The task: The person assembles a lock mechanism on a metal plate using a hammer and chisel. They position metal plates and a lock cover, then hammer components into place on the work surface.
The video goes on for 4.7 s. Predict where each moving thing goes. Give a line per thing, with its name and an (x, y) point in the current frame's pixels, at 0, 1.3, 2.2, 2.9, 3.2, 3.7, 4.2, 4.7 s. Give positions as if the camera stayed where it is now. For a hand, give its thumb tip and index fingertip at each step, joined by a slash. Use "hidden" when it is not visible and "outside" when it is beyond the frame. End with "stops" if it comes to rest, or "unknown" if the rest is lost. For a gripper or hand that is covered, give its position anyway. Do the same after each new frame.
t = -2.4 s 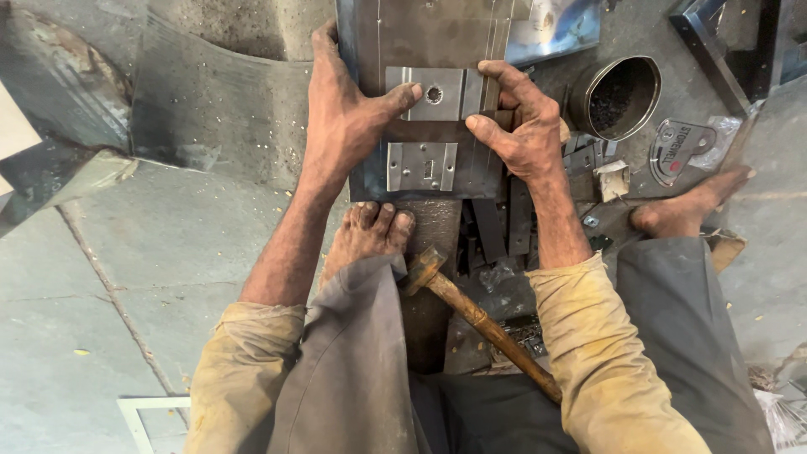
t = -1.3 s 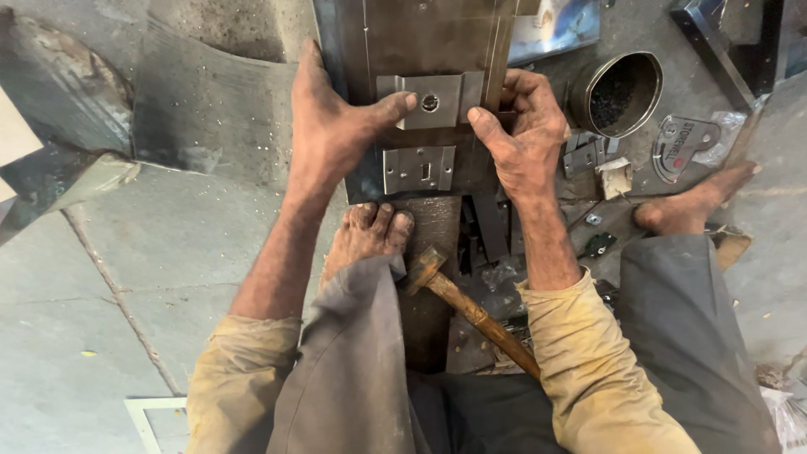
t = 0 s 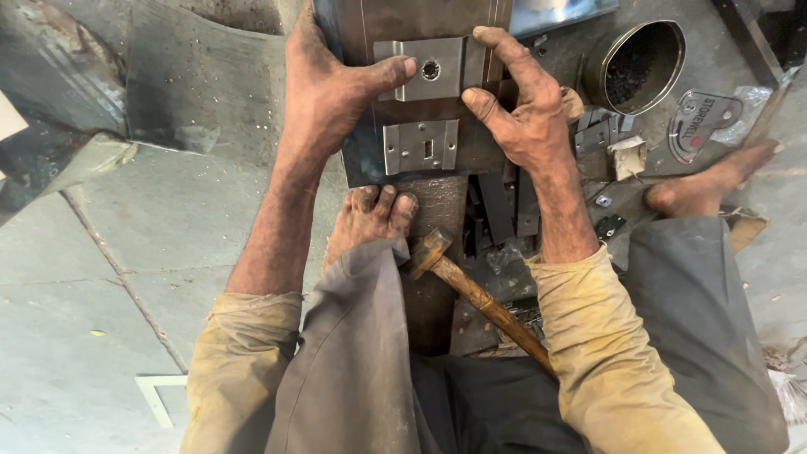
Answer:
large dark steel plate with keyhole piece: (419, 69) (380, 46) (380, 57) (387, 66) (384, 65) (381, 70) (377, 65) (375, 64)
silver lock cover with round hole: (430, 69) (384, 54) (384, 58) (390, 65) (386, 64) stops
steel-headed hammer with wooden handle: (483, 300) (483, 300) (483, 300) (493, 315) (510, 315) (496, 170) (475, 328) (475, 328)
left hand: (413, 62)/(367, 1) (363, 47)/outside (360, 53)/outside (371, 61)/outside (367, 57)/outside (368, 55)/outside (360, 60)/outside (361, 61)/outside
right hand: (464, 95)/(482, 33) (643, 62)/(650, 56) (502, 116)/(509, 84) (483, 288)/(474, 276) (488, 308)/(491, 279) (496, 177)/(528, 138) (491, 278)/(486, 265) (485, 88)/(492, 72)

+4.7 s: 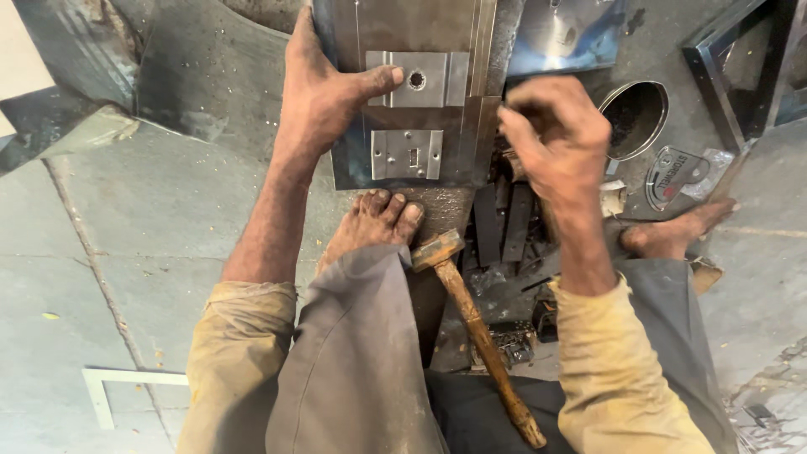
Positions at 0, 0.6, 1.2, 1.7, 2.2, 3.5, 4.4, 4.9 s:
silver lock cover with round hole: (416, 79) (415, 78) (414, 74) (416, 78) (413, 67) (399, 47) (415, 60) (415, 58)
left hand: (398, 73)/(355, 8) (398, 72)/(354, 7) (399, 70)/(353, 4) (396, 71)/(352, 6) (390, 63)/(336, 1) (408, 58)/outside (398, 104)/(380, 22) (400, 102)/(378, 23)
right hand: (505, 110)/(512, 97) (456, 88)/(467, 64) (469, 268)/(473, 254) (470, 279)/(474, 256) (460, 72)/(468, 52) (478, 3)/outside (439, 98)/(447, 32) (442, 94)/(450, 32)

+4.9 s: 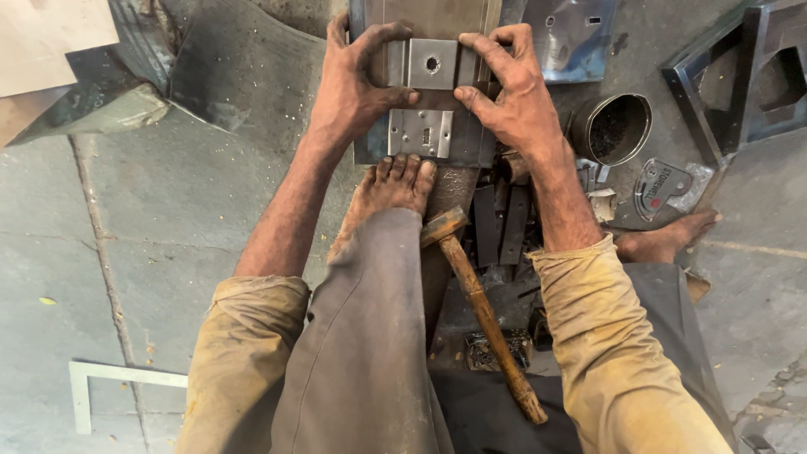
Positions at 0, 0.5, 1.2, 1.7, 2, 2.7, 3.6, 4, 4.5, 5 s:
steel-headed hammer with wooden handle: (483, 308) (483, 308) (483, 308) (483, 308) (483, 308) (534, 219) (520, 130) (513, 242) (479, 301) (479, 301)
left hand: (416, 103)/(402, 32) (417, 102)/(400, 32) (418, 106)/(404, 28) (415, 67)/(367, 14) (415, 62)/(377, 26) (410, 63)/(368, 16) (417, 61)/(366, 27) (413, 64)/(362, 29) stops
right hand: (454, 98)/(464, 43) (454, 95)/(464, 41) (454, 98)/(464, 43) (454, 100)/(465, 43) (454, 99)/(476, 35) (514, 246)/(543, 211) (507, 164)/(540, 115) (496, 263)/(524, 215) (531, 188)/(532, 179) (465, 74)/(477, 50)

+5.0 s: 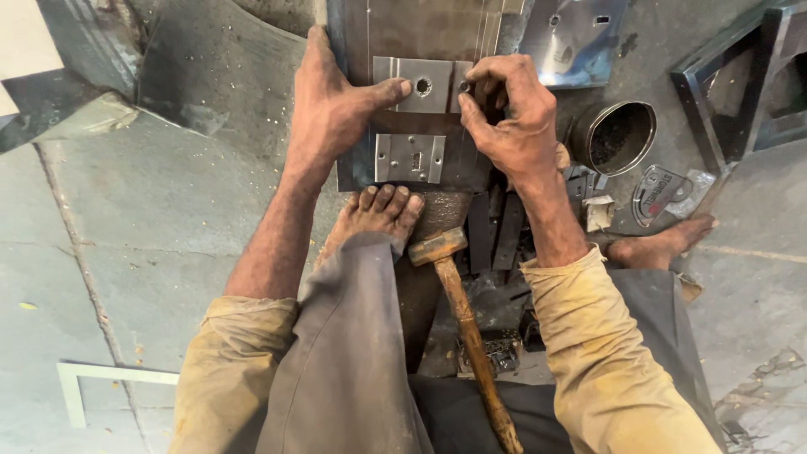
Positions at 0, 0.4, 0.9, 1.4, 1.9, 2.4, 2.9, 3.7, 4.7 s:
large dark steel plate with keyhole piece: (414, 83) (418, 85) (412, 81) (414, 78) (417, 78) (412, 71) (413, 62) (430, 14) (468, 41)
silver lock cover with round hole: (422, 86) (424, 86) (419, 85) (420, 81) (423, 85) (417, 75) (419, 68) hidden (479, 54)
steel-headed hammer with wooden handle: (468, 330) (468, 330) (520, 287) (519, 226) (464, 342) (460, 330) (470, 337) (483, 345) (483, 345)
left hand: (402, 85)/(347, 45) (409, 85)/(353, 41) (404, 82)/(345, 46) (399, 82)/(346, 46) (401, 85)/(346, 43) (398, 76)/(344, 41) (401, 70)/(351, 25) (518, 84)/(520, 62) (477, 88)/(416, 3)
right hand: (460, 94)/(473, 72) (460, 127)/(495, 84) (511, 318)/(525, 276) (505, 246)/(543, 198) (484, 135)/(501, 106) (461, 315)/(453, 314) (563, 257)/(585, 237) (567, 223)/(557, 227) (522, 119)/(527, 98)

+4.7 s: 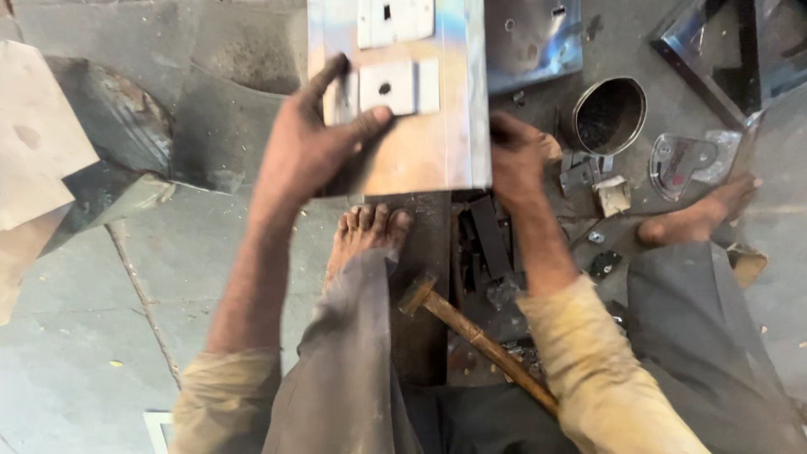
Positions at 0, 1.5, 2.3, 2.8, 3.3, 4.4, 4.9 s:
large dark steel plate with keyhole piece: (397, 78) (384, 103) (383, 107) (381, 108) (384, 110) (373, 104) (378, 101)
silver lock cover with round hole: (387, 88) (371, 123) (363, 124) (359, 126) (362, 123) (349, 122) (353, 121)
steel-headed hammer with wooden handle: (479, 340) (478, 357) (484, 216) (457, 351) (457, 351) (448, 350) (424, 202)
left hand: (383, 117)/(331, 62) (397, 133)/(341, 78) (396, 139)/(340, 78) (395, 141)/(339, 77) (398, 142)/(341, 78) (387, 138)/(351, 88) (390, 137)/(356, 84)
right hand: (477, 130)/(479, 111) (465, 359)/(470, 339) (479, 244)/(497, 214) (480, 255)/(479, 243) (419, 130)/(423, 114) (449, 315)/(460, 280) (465, 226)/(468, 192)

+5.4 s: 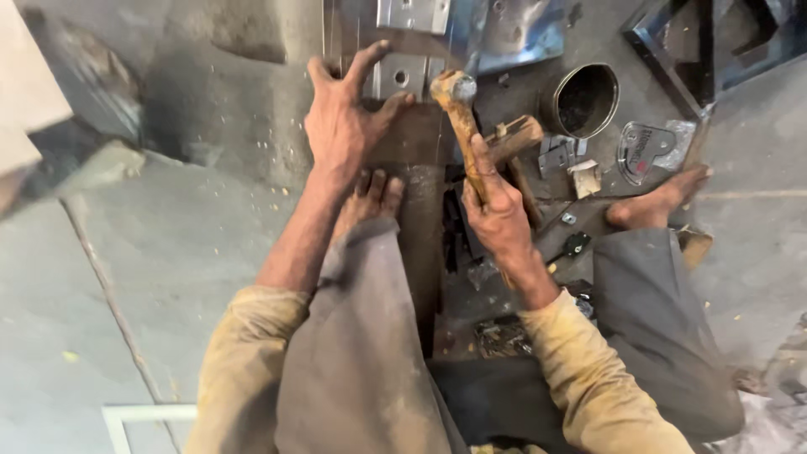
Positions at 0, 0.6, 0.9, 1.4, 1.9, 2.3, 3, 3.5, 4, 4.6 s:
large dark steel plate with keyhole piece: (398, 68) (411, 59) (411, 59) (411, 59) (411, 59) (411, 59) (445, 64) (450, 92) (445, 82) (452, 48)
silver lock cover with round hole: (401, 77) (439, 88) (439, 88) (439, 88) (439, 88) (439, 88) (490, 67) (479, 100) (474, 92) (466, 45)
steel-headed hammer with wooden handle: (477, 158) (547, 250) (708, 247) (726, 269) (540, 226) (537, 271) stops
left hand: (406, 103)/(377, 47) (434, 102)/(448, 90) (430, 82)/(427, 65) (416, 88)/(411, 78) (410, 83)/(404, 72) (488, 173)/(515, 139) (411, 99)/(365, 16) (403, 134)/(387, 26) (406, 134)/(378, 23) (402, 95)/outside
right hand: (462, 190)/(481, 136) (511, 248)/(518, 224) (581, 245)/(595, 214) (537, 200)/(548, 178) (500, 251)/(513, 242) (518, 211)/(504, 220) (542, 96)/(532, 78) (503, 87)/(503, 72) (481, 103)/(519, 65) (507, 160)/(518, 142)

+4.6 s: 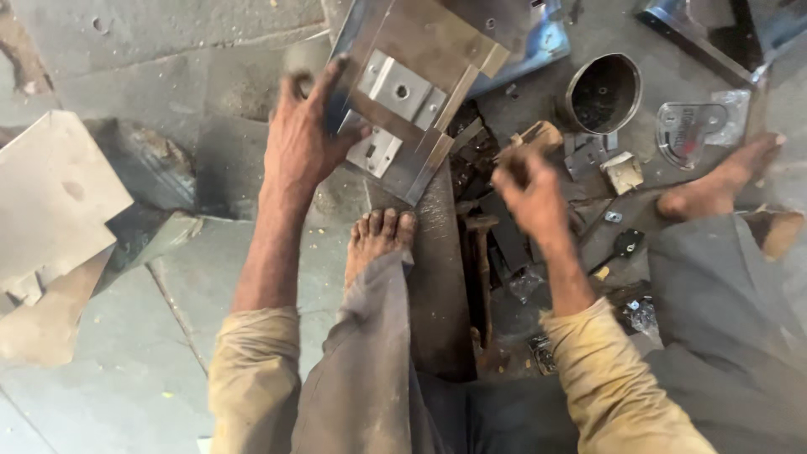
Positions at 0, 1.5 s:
left hand: (372, 139)/(335, 60) (420, 359)/(425, 299)
right hand: (500, 178)/(510, 158) (480, 243)/(489, 230)

